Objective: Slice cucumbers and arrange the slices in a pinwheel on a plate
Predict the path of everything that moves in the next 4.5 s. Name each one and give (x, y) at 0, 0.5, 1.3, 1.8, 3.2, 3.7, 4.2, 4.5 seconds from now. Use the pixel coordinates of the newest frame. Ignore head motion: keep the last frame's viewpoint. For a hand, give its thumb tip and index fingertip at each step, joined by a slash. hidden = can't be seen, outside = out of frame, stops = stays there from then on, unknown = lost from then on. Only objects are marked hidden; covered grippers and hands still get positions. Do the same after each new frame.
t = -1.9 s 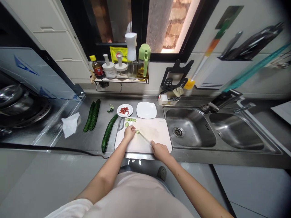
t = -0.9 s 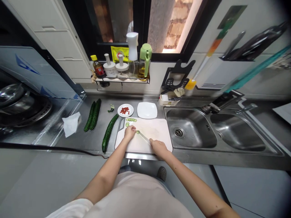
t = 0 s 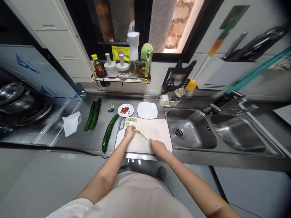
kitchen knife: (146, 139) (147, 138) (148, 139) (150, 141) (158, 134) stops
round cucumber slice: (138, 131) (138, 131) (138, 131) (138, 131) (128, 125) stops
left hand: (135, 131)/(136, 129) (135, 131)/(136, 129) (135, 131)/(136, 129) (135, 130)/(136, 129) (128, 126)/(127, 126) (126, 126)/(126, 126) (132, 123)/(133, 120) (135, 121)/(136, 119)
right hand: (154, 145)/(151, 143) (154, 142)/(151, 141) (156, 144)/(154, 144) (157, 147)/(157, 147) (162, 142)/(161, 140) stops

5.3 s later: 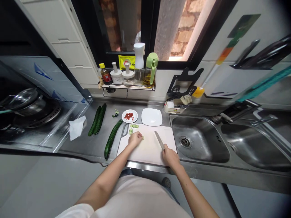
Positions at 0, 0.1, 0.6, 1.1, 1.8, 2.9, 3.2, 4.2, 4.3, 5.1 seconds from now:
kitchen knife: (160, 141) (160, 141) (158, 142) (151, 149) (150, 149) (149, 148) (149, 148) (149, 146) (149, 146) (152, 150)
right hand: (165, 151)/(164, 148) (165, 151)/(164, 148) (164, 151)/(163, 149) (158, 157)/(157, 156) (158, 158)/(155, 155) (157, 157)/(154, 154) (156, 156)/(153, 153) (157, 154)/(154, 151) (158, 153)/(154, 151) (160, 157)/(158, 156)

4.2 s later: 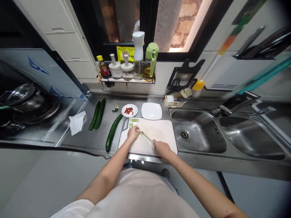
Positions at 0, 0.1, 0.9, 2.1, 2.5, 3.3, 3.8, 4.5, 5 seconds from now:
kitchen knife: (150, 139) (149, 139) (152, 142) (162, 135) stops
round cucumber slice: (141, 133) (141, 133) (141, 133) (142, 134) (134, 130) (130, 128) hidden hidden hidden
left hand: (140, 131)/(139, 130) (140, 131)/(139, 130) (139, 131)/(139, 130) (142, 134)/(141, 133) (134, 130)/(133, 130) (129, 129)/(129, 128) (133, 126)/(133, 124) (136, 121)/(137, 119) (138, 122)/(138, 121)
right hand: (158, 146)/(154, 144) (158, 146)/(154, 144) (160, 149)/(159, 148) (165, 143)/(165, 141) stops

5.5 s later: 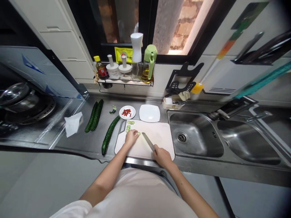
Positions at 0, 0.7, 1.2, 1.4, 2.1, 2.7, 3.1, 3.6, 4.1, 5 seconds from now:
right hand: (156, 151)/(155, 150) (154, 152)/(152, 149) (154, 151)/(151, 149) (153, 150)/(150, 148) (152, 149)/(149, 146) (153, 152)/(151, 149) (153, 151)/(150, 148) (152, 149)/(149, 146) (153, 147)/(150, 145) (155, 146)/(151, 144)

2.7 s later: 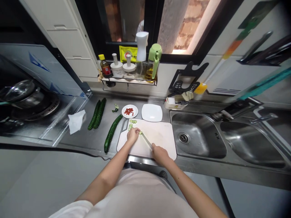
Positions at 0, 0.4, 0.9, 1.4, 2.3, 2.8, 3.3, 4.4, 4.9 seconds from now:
kitchen knife: (148, 142) (148, 142) (147, 141) (148, 139) (148, 139) (151, 143) (157, 141) (160, 138) (160, 138)
round cucumber slice: (141, 133) (141, 133) (141, 133) (141, 133) (141, 133) (141, 133) (142, 133) (129, 130) (130, 130)
left hand: (138, 131)/(139, 131) (138, 131)/(140, 131) (138, 132)/(140, 131) (138, 132)/(139, 131) (138, 132)/(140, 130) (138, 131)/(140, 131) (140, 132)/(140, 131) (128, 131)/(129, 130) (129, 129)/(129, 130)
right hand: (155, 151)/(153, 148) (155, 150)/(152, 147) (154, 148)/(151, 145) (155, 146)/(152, 144) (157, 145)/(153, 144) (160, 151)/(156, 148) (161, 150)/(161, 147) (163, 146)/(162, 145) (163, 146)/(162, 145)

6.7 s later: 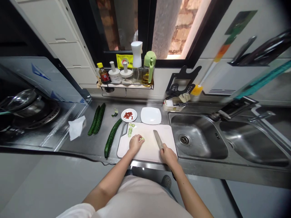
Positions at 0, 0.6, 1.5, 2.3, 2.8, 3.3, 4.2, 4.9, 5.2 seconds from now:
kitchen knife: (159, 140) (152, 146) (149, 150) (148, 149) (149, 150) (148, 148) (148, 148) stops
right hand: (163, 149)/(162, 148) (159, 154)/(158, 153) (156, 160)/(154, 157) (154, 159)/(152, 156) (155, 160)/(153, 157) (154, 159)/(152, 155) (155, 158)/(152, 154) (159, 155)/(155, 152) (159, 154)/(155, 152)

